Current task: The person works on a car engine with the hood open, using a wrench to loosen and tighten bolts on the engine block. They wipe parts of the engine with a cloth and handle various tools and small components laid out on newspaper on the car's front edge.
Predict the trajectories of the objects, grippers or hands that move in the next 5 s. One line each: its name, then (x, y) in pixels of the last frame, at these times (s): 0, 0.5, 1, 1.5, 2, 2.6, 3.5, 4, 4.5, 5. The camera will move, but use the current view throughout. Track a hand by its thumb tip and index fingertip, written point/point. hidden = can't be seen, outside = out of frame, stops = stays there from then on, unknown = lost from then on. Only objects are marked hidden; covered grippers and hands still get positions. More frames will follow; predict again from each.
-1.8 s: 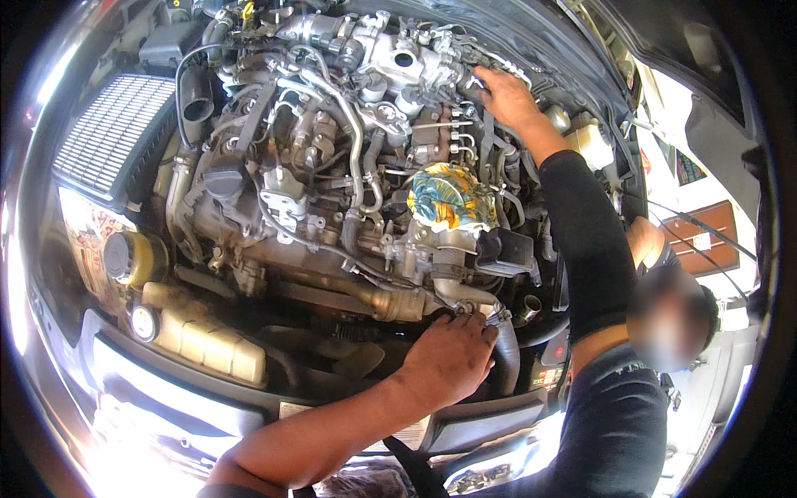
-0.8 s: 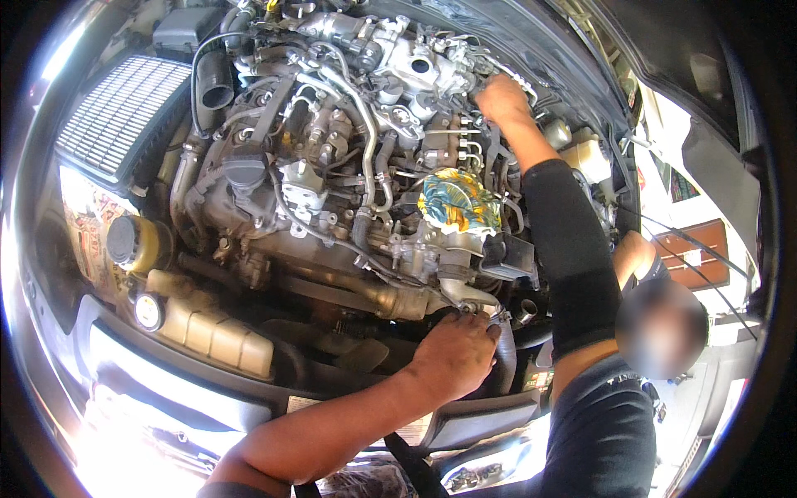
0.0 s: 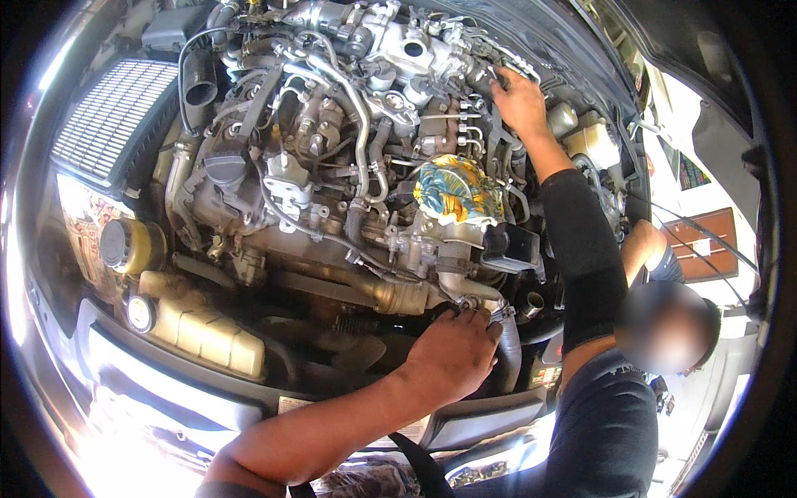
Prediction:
silver combination wrench: hidden hidden hidden hidden hidden hidden hidden hidden (414, 198) (402, 239)
left hand: (491, 359)/(489, 332) (492, 359)/(490, 332) (490, 361)/(489, 333) (494, 357)/(494, 349) (508, 367)/(510, 350) (485, 362)/(484, 347) (477, 376)/(476, 349) (475, 377)/(473, 350) (465, 277)/(423, 225) (432, 266)/(438, 264)
right hand: (491, 82)/(496, 71) (493, 71)/(495, 70) (473, 66)/(471, 67) (518, 95)/(513, 83) (515, 65)/(511, 57) (494, 63)/(494, 61) (479, 72)/(473, 65) (497, 82)/(488, 67) (418, 214)/(422, 200) (484, 102)/(499, 59)

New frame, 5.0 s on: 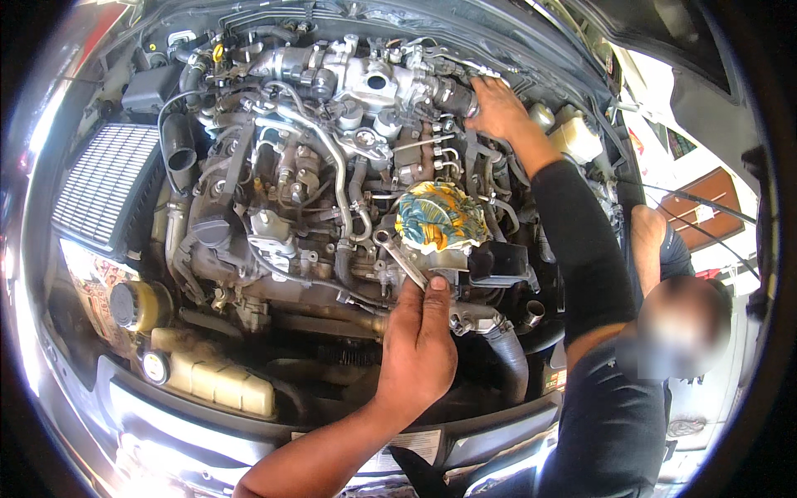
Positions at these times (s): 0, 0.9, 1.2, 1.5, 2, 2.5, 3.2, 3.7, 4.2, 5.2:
silver combination wrench: (403, 263) (428, 275) (439, 281) (442, 270) outside outside outside outside outside outside
short black intake pipe: (463, 101) (456, 93) (494, 109) (530, 165) (491, 460) outside outside (195, 492) (174, 477) hidden
metal hose clamp: (446, 95) (509, 135) (533, 153) (558, 174) outside outside outside hidden hidden outside
left hand: (433, 283)/(440, 280) (456, 299)/(458, 303) (465, 309)/(466, 308) (455, 292)/(461, 293) outside outside outside (196, 497)/outside outside outside
right hand: (463, 118)/(471, 75) (460, 116)/(463, 77) (493, 131)/(507, 91) (532, 201)/(552, 137) (508, 452)/(536, 465) outside outside outside outside outside

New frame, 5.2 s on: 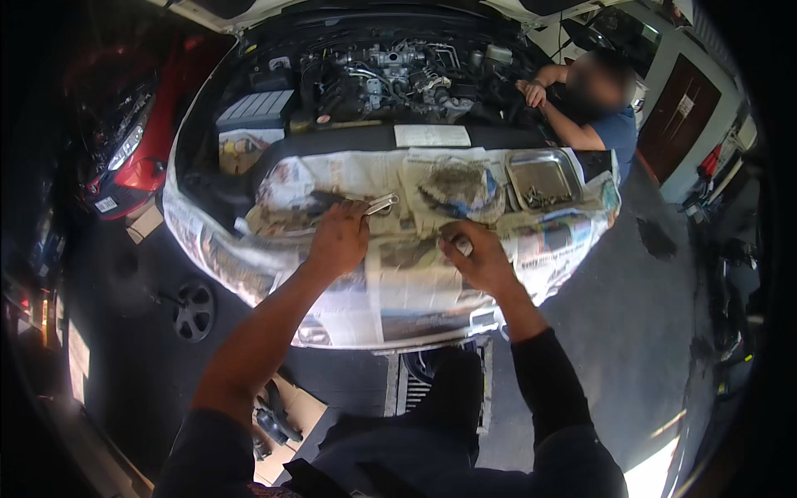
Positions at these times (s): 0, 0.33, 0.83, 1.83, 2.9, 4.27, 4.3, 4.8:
silver combination wrench: (379, 205) (385, 182) (364, 114) (380, 131) hidden hidden hidden hidden
blue-handled screwdriver: hidden hidden hidden hidden hidden (346, 91) (346, 89) (351, 65)
metal hose clamp: (462, 245) (434, 181) hidden hidden hidden hidden hidden hidden
left hand: (362, 222)/(361, 213) (372, 191)/(372, 185) (361, 115)/(349, 121) (378, 131)/(378, 129) (286, 247)/(289, 256) (351, 102)/(337, 104) (351, 93)/(336, 93) (347, 60)/(340, 62)
right hand: (443, 250)/(446, 232) (435, 192)/(438, 178) (431, 138)/(437, 127) (427, 136)/(437, 134) stops

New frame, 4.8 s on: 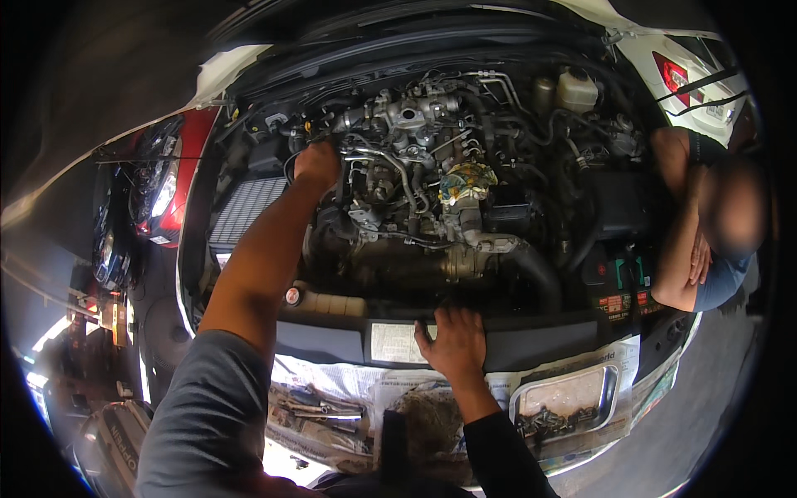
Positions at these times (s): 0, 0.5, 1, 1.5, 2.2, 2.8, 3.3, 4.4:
blue-handled screwdriver: (330, 176) (350, 117) (350, 117) hidden hidden hidden hidden hidden
left hand: (329, 154)/(325, 154) (340, 126)/(333, 137) (339, 131)/(334, 131) (343, 132)/(343, 125) (349, 115)/(352, 125) (360, 124)/(356, 129) (354, 125)/(348, 127) (349, 123)/(344, 131)

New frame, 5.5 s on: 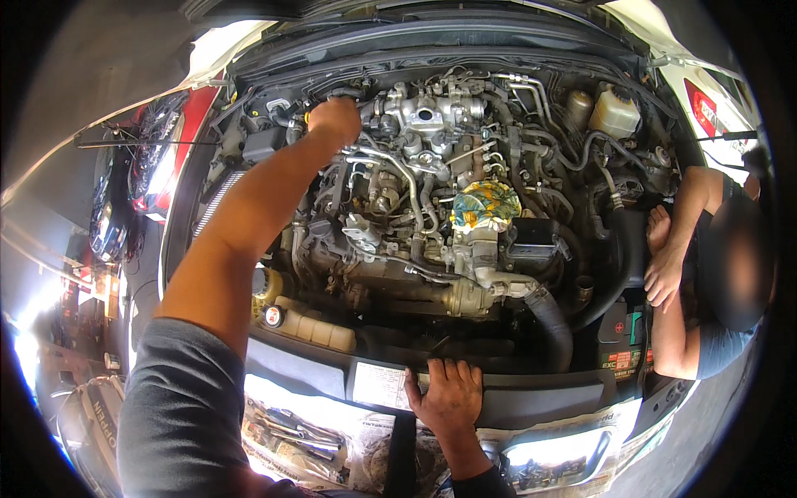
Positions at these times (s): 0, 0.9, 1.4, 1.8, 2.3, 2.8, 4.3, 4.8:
blue-handled screwdriver: hidden (358, 107) (359, 107) (347, 112) (356, 111) hidden (329, 114) (280, 379)
left hand: (347, 119)/(345, 116) (345, 117)/(343, 119) (352, 121)/(351, 127) (345, 111)/(340, 122) (339, 131)/(343, 127) (333, 123)/(334, 117) (328, 121)/(327, 133) (262, 386)/(263, 376)

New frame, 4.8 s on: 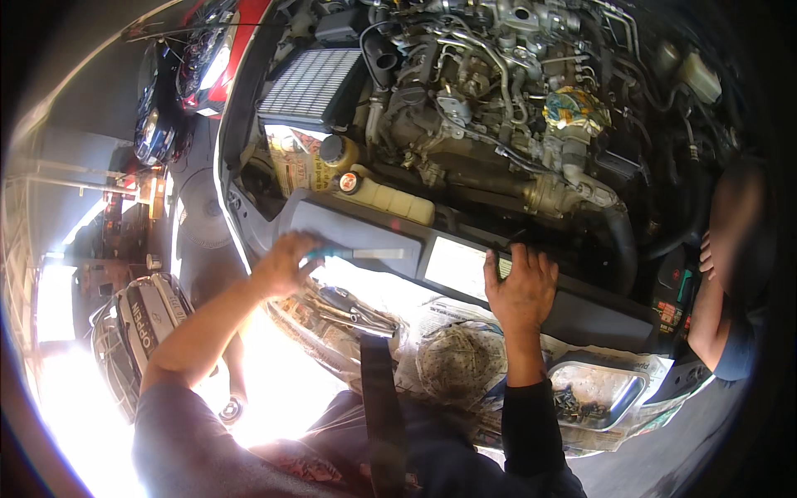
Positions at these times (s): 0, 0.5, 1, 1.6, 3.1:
grey intake elbow pipe with rubber coupling: outside outside (438, 2) (439, 2) outside
blue-handled screwdriver: (342, 254) (337, 288) stops
left hand: (321, 262)/(323, 251) (348, 180)/(340, 161) (431, 12)/outside (425, 14)/(420, 10) outside
right hand: (493, 254)/(513, 256) (491, 261)/(513, 258) (483, 279)/(508, 274) (484, 282)/(510, 267) (489, 280)/(510, 282)

